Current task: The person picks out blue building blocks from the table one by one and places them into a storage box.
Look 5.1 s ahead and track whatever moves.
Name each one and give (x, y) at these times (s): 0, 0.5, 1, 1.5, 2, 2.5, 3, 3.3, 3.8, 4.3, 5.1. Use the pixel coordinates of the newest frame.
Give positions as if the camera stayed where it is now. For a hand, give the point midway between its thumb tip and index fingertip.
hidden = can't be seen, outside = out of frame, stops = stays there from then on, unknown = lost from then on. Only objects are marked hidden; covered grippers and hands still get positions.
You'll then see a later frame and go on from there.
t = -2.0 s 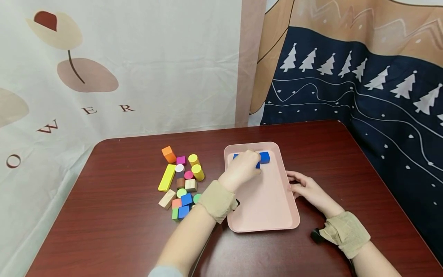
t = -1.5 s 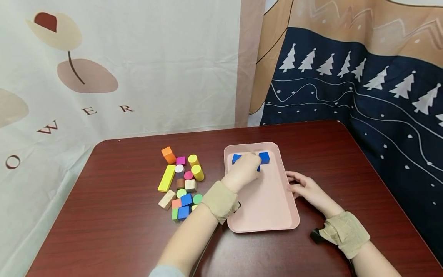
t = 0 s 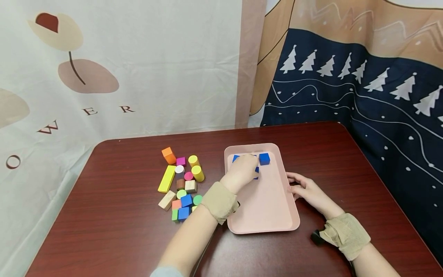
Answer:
left hand: (251, 171) (252, 167) (250, 166) (241, 168) (226, 171) (208, 174) (190, 180) (186, 183) (185, 193) (183, 197) (183, 200)

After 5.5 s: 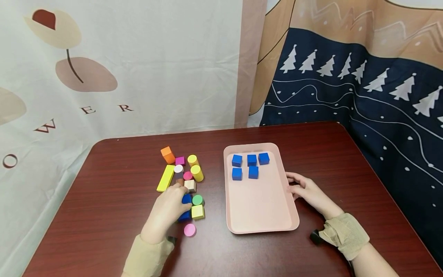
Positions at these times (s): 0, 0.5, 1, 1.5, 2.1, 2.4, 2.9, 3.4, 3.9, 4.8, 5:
blue cube block: (186, 200) (187, 199) (187, 198) (186, 196) (192, 190) (198, 184) (211, 175) (225, 168) (240, 166) (262, 162) (266, 163)
left hand: (184, 200) (184, 200) (184, 200) (184, 197) (190, 191) (195, 185) (209, 175) (223, 169) (239, 166) (259, 164) (264, 164)

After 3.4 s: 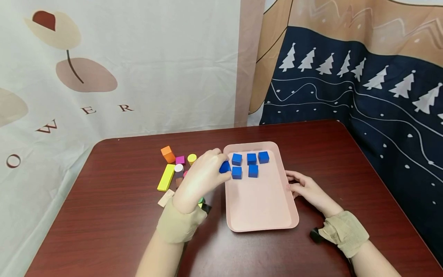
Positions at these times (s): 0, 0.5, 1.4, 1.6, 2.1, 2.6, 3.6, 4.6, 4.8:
blue cube block: (224, 167) (239, 164) (261, 161) (265, 162) (269, 164) (271, 167) (270, 169) stops
left hand: (223, 168) (238, 165) (258, 163) (263, 162) (266, 166) (268, 169) (266, 169) (267, 165) (266, 164)

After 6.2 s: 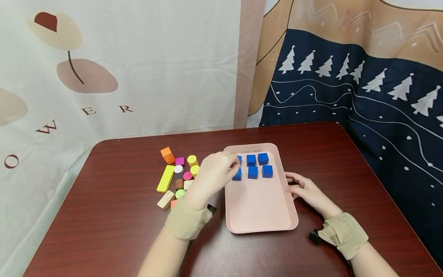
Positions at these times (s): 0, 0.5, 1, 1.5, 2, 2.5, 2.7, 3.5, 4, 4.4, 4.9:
left hand: (232, 166) (208, 175) (186, 186) (183, 196) (181, 206) (182, 210) (183, 210) (183, 215) (182, 213) stops

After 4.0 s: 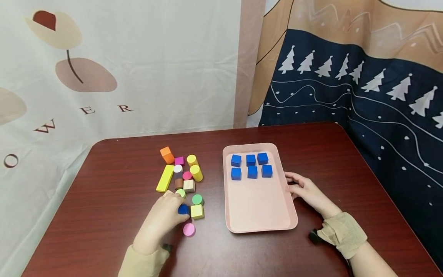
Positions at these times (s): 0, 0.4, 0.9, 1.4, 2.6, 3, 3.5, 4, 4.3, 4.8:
blue cube block: (183, 210) (182, 209) (182, 206) (189, 199) (215, 184) (226, 180) (237, 179) (249, 176) (254, 176) (256, 178)
left hand: (182, 212) (180, 213) (181, 210) (187, 200) (215, 183) (225, 179) (237, 178) (248, 177) (253, 176) (253, 179)

